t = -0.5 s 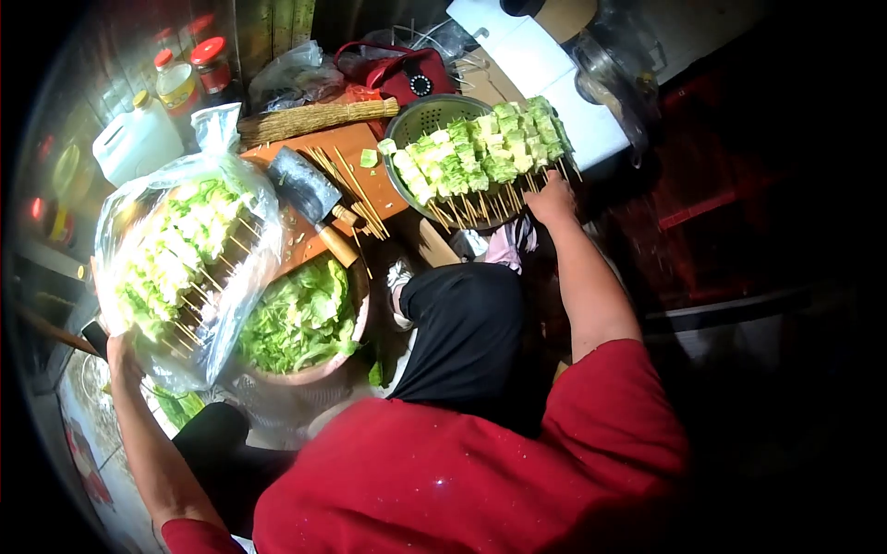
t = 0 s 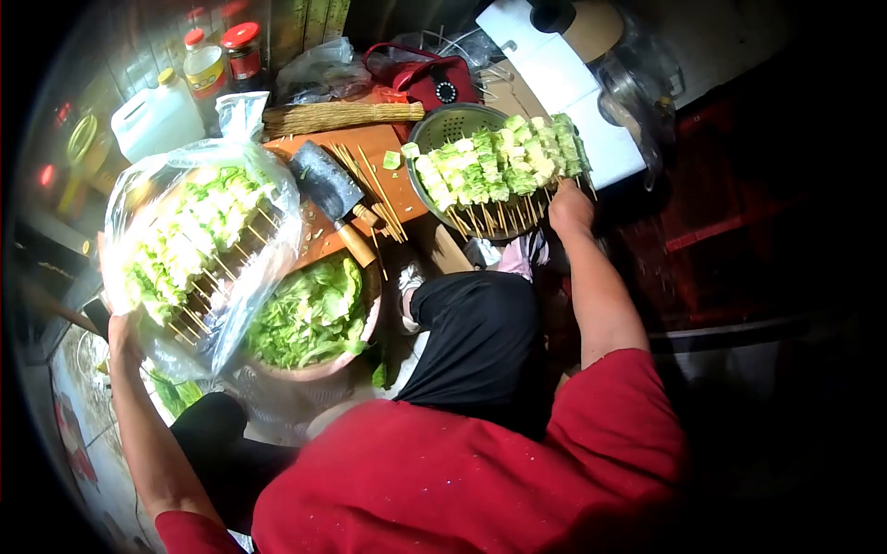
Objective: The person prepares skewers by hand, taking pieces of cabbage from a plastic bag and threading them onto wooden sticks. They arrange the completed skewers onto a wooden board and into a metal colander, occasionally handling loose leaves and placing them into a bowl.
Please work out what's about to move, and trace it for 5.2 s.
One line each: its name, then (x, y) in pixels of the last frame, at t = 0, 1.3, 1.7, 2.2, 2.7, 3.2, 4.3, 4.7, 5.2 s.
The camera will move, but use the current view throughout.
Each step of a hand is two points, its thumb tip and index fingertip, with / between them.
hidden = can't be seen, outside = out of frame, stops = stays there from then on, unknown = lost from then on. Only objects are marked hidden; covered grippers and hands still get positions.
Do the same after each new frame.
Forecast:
bunch of cabbage skewers: (557, 148) (165, 278) (164, 277) (165, 271) (165, 271) hidden hidden hidden hidden
bunch of cabbage skewers: hidden hidden hidden hidden hidden (563, 151) (563, 151) (581, 145) (579, 142)
left hand: (138, 303)/(139, 305) (139, 299)/(136, 295) (143, 291)/(131, 285) (143, 282)/(128, 275) (144, 283)/(129, 270) (142, 282)/(135, 278) (133, 291)/(137, 298) stops
right hand: (562, 193)/(565, 191) (182, 324)/(182, 333) (188, 319)/(194, 328) (201, 315)/(211, 317) unknown

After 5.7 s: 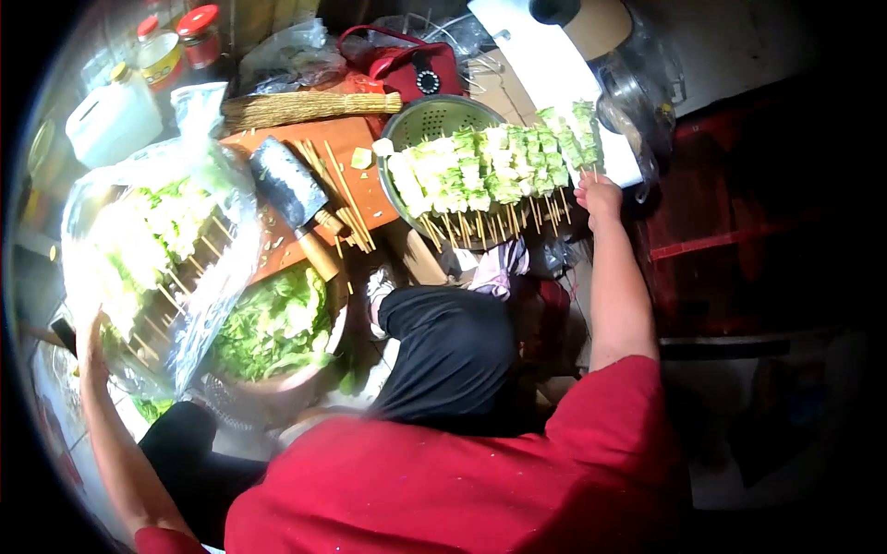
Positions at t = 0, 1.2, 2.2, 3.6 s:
bunch of cabbage skewers: (574, 137) (117, 280) (119, 261) hidden
left hand: (95, 306)/(98, 306) (102, 305)/(86, 292) (103, 302)/(88, 282) (96, 302)/(101, 313)
right hand: (583, 178)/(578, 175) (144, 308)/(147, 308) (164, 303)/(181, 295) (570, 202)/(568, 199)

